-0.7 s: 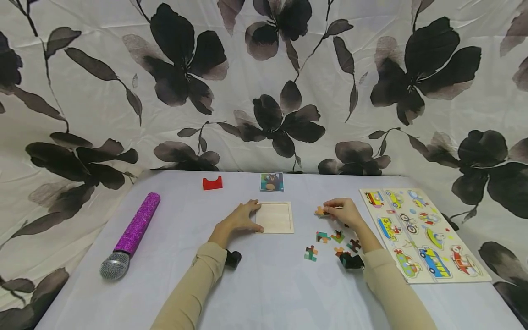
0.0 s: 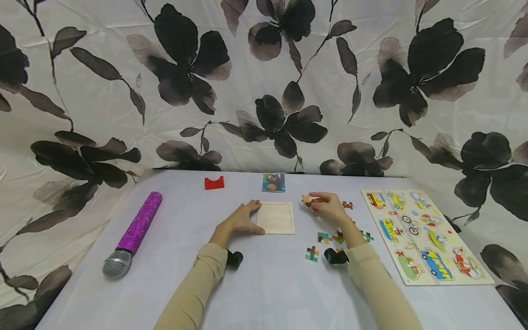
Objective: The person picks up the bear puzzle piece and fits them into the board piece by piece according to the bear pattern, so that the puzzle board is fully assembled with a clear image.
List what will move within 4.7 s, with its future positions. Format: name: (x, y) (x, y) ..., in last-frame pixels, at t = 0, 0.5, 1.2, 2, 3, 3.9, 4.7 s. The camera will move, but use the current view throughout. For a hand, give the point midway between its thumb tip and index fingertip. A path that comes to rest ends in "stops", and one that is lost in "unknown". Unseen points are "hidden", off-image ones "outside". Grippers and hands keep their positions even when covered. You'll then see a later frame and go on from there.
orange and brown puzzle piece: (307, 199) (296, 201) (279, 218) (276, 225) stops
dark purple puzzle piece: (350, 223) (350, 223) (350, 223) (350, 223) (349, 222) (316, 202) (285, 202)
right hand: (302, 199) (289, 200) (271, 215) (270, 223) (340, 218) (307, 201) (279, 200)

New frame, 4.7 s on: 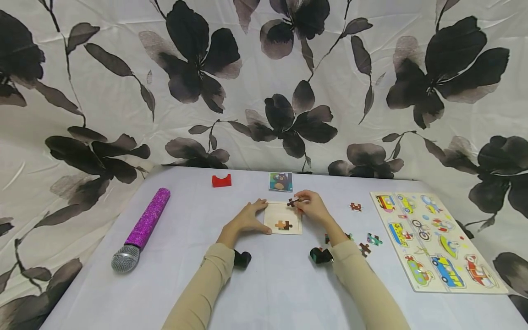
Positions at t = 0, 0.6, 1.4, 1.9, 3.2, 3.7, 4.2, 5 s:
reddish-brown bear face puzzle piece: (356, 207) (356, 207) (356, 207) (356, 207) (336, 195) (298, 197) (284, 204) (281, 205)
right hand: (287, 200) (281, 206) (284, 209) (306, 197) (323, 191) (291, 193) (278, 200) (276, 204)

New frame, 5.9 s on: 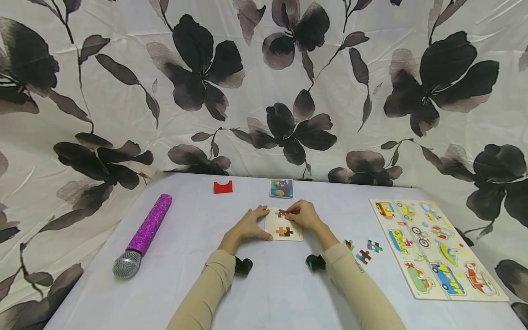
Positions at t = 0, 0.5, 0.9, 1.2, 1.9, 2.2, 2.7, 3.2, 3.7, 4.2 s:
teal and orange puzzle piece: (332, 246) (332, 246) (332, 246) (332, 246) (332, 246) (332, 246) (333, 246) (329, 223) (313, 210) (306, 205)
right hand: (279, 214) (280, 216) (279, 213) (277, 214) (289, 210) (316, 219) (323, 244) (322, 221) (306, 208) (297, 202)

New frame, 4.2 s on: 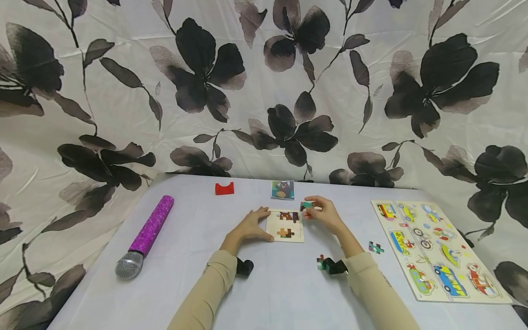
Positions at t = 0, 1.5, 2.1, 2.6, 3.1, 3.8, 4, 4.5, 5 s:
teal and orange puzzle piece: (307, 206) (277, 214) (274, 228) (273, 230) stops
right hand: (298, 204) (273, 207) (266, 223) (264, 228) (265, 230) (269, 228) (272, 230) (274, 232) (279, 231)

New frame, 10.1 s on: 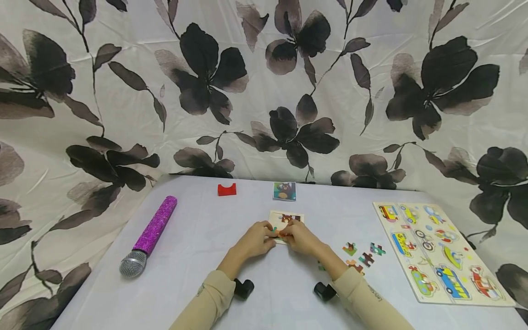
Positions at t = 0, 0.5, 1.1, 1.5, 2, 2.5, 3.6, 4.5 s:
yellow-green and brown puzzle piece: (350, 248) (350, 248) (350, 248) (350, 248) (350, 248) (350, 248) (349, 244) (319, 212)
right hand: (274, 235) (278, 237) (280, 232) (278, 237) (281, 237) (288, 241) (336, 239) (313, 206)

